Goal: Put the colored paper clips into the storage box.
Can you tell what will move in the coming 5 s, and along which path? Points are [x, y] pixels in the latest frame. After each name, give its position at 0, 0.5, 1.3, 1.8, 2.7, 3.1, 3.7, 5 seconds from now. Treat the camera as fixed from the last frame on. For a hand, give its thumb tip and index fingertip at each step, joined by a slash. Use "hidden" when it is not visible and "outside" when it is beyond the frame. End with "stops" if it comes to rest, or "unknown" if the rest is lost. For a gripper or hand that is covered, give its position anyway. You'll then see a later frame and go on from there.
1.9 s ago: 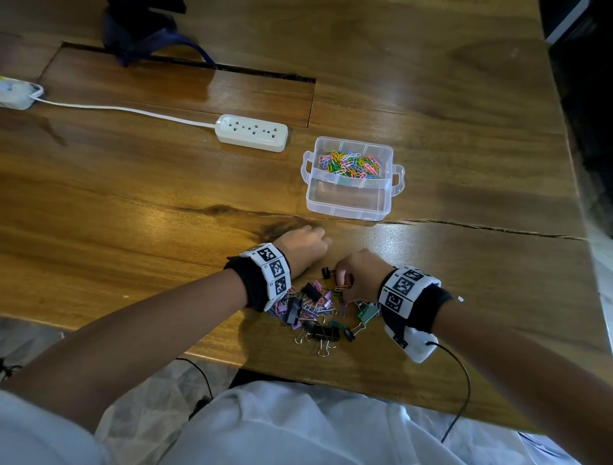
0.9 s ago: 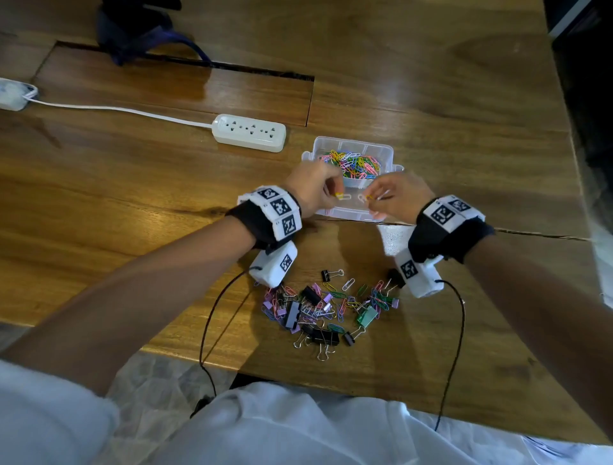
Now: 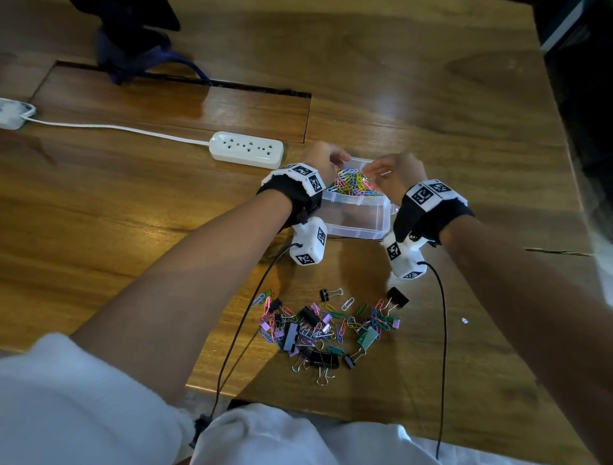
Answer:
bunch of purple and green paper clips: hidden hidden [382, 316] [383, 318] [382, 269] [378, 238] [367, 176] [366, 172]
lilac paper clip: hidden hidden hidden hidden [332, 292] [334, 270] [340, 179] hidden
left hand: [327, 167]/[347, 160] [333, 265]/[341, 261] [341, 336]/[349, 301] [339, 318]/[339, 303] [337, 288]/[331, 287] [336, 257]/[333, 258] [337, 173]/[335, 177] [333, 173]/[338, 168]
right hand: [379, 178]/[365, 171] [378, 263]/[364, 261] [378, 338]/[369, 310] [376, 336]/[374, 321] [381, 275]/[384, 267] [372, 235]/[376, 229] [366, 179]/[368, 170] [374, 167]/[366, 164]

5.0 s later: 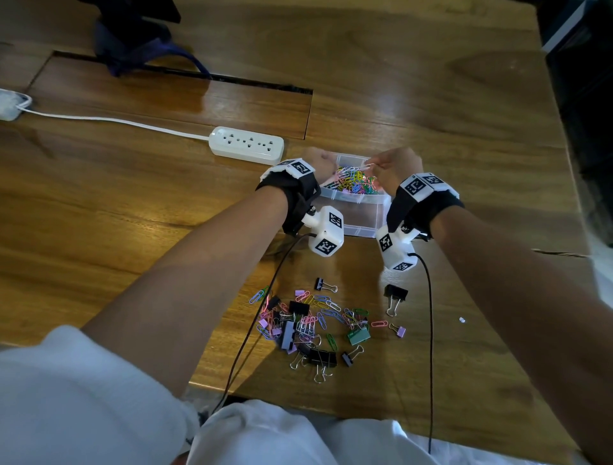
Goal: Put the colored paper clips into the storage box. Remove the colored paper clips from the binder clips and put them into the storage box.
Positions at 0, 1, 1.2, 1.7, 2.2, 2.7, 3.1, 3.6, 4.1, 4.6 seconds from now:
small pink binder clip: hidden hidden hidden hidden hidden hidden [341, 211] [308, 273] stops
small pink binder clip: hidden hidden hidden hidden [362, 178] [366, 180] [368, 213] [368, 276] stops
left hand: [333, 170]/[339, 166] [321, 183]/[335, 185] [325, 174]/[341, 166] [329, 180]/[337, 177] [332, 172]/[337, 175] [334, 171]/[340, 173] [340, 209]/[342, 205] [310, 274]/[317, 274] [307, 314]/[297, 300] [298, 316]/[300, 296]
right hand: [375, 165]/[367, 162] [362, 193]/[343, 193] [365, 188]/[348, 190] [362, 186]/[347, 185] [373, 179]/[360, 169] [363, 183]/[368, 179] [364, 212]/[365, 208] [371, 280]/[361, 274] [337, 316]/[334, 297] [309, 345]/[311, 289]

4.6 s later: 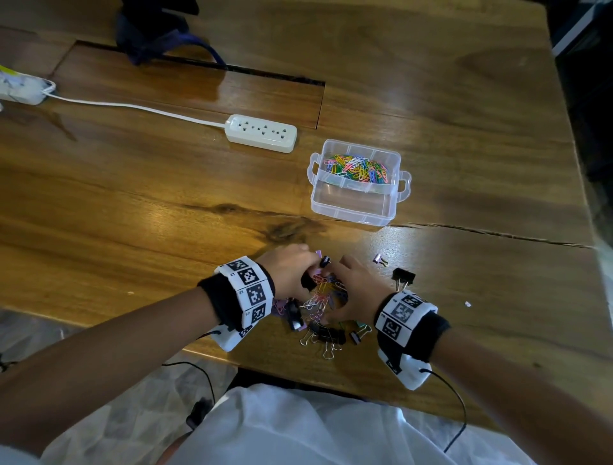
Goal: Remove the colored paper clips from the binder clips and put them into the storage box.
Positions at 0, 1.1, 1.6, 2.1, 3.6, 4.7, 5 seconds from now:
mint green binder clip: [367, 311] [367, 311] [367, 311] [365, 295] [339, 276] [334, 287] [329, 285]
yellow paper clip: hidden hidden hidden hidden [350, 264] [351, 279] [350, 276]
black binder clip: [307, 281] [284, 249] stops
left hand: [309, 294]/[311, 276] [317, 292]/[320, 281] [317, 306]/[317, 301] [300, 287]/[297, 280] [343, 263]/[346, 260] [341, 276]/[342, 274] [340, 274]/[339, 273]
right hand: [319, 322]/[321, 270] [341, 296]/[327, 276] [372, 287]/[369, 275] [373, 276]/[369, 265] [353, 259]/[355, 249] [352, 286]/[360, 289] [354, 292]/[357, 288]

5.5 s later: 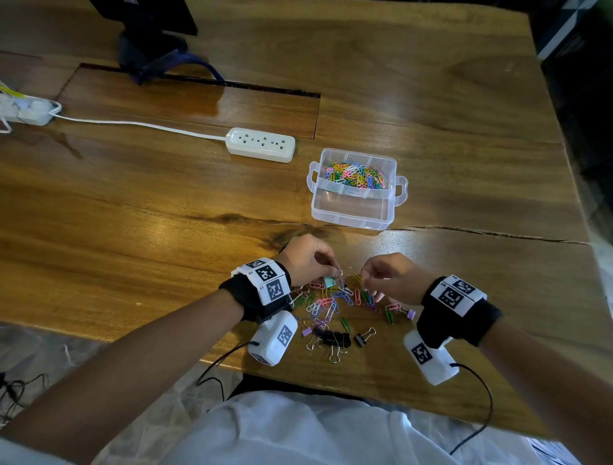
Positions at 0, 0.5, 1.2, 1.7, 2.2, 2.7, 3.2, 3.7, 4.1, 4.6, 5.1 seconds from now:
mint green binder clip: [329, 282] [345, 284] [352, 287] [354, 271] [341, 257] [332, 248] [330, 246] [329, 247] [332, 245] [327, 251] [330, 256]
left hand: [339, 271]/[338, 269] [346, 270]/[341, 271] [350, 165]/[348, 175] [354, 186]/[358, 190] [347, 236]/[352, 232] [342, 226]/[347, 222] [345, 225]/[349, 221] [344, 226]/[350, 223] [346, 222]/[351, 219] [346, 231]/[349, 226] [347, 237]/[351, 222]
right hand: [362, 283]/[363, 285] [354, 268]/[357, 269] [359, 270]/[360, 269] [365, 256]/[367, 257] [359, 242]/[359, 243] [363, 233]/[359, 237] [363, 228]/[367, 242] [361, 228]/[361, 239] [358, 228]/[359, 239] [359, 233]/[358, 243] [354, 232]/[356, 243]

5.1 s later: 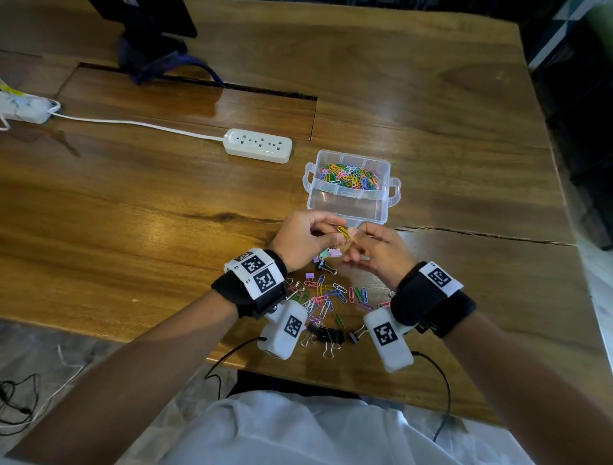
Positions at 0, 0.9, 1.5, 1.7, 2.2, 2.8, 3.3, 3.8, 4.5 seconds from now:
mint green binder clip: [325, 254] [331, 252] [358, 250] [359, 248] [367, 244] [366, 243] [364, 247] [362, 249] [364, 258]
yellow paper clip: [344, 233] [348, 231] [350, 225] [354, 222] [357, 227] [360, 229] [360, 232] [359, 237] [352, 247]
left hand: [341, 235]/[345, 221] [343, 236]/[344, 227] [345, 232]/[344, 223] [343, 222]/[348, 217] [347, 222]/[352, 219] [349, 225]/[350, 221] [350, 230]/[354, 225] [349, 234]/[345, 220] [342, 235]/[342, 222]
right hand: [348, 230]/[350, 241] [348, 237]/[343, 240] [356, 230]/[356, 231] [356, 226]/[356, 228] [360, 221]/[356, 222] [360, 220]/[359, 223] [360, 222]/[357, 227] [359, 224]/[355, 227] [355, 234]/[351, 240]

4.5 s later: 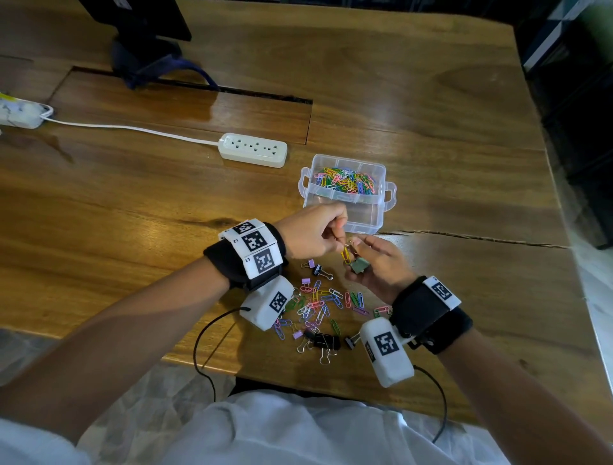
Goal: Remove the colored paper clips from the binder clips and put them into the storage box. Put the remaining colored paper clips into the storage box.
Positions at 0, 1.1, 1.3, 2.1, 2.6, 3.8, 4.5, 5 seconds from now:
mint green binder clip: [359, 265] [368, 257] [365, 255] [358, 265] [346, 270] [365, 265] stops
yellow paper clip: [347, 253] [350, 243] [355, 239] [349, 239] [349, 229] hidden hidden hidden
left hand: [337, 241]/[336, 229] [343, 249]/[352, 238] [347, 240]/[349, 236] [339, 231]/[343, 236] [340, 225]/[343, 228] [329, 210]/[339, 211] [307, 307]/[312, 276] [307, 309]/[319, 289]
right hand: [350, 240]/[346, 246] [363, 231]/[361, 236] [360, 230]/[359, 235] [356, 241]/[355, 245] [341, 249]/[338, 251] [371, 272]/[367, 257] [352, 307]/[342, 285] [324, 326]/[330, 282]

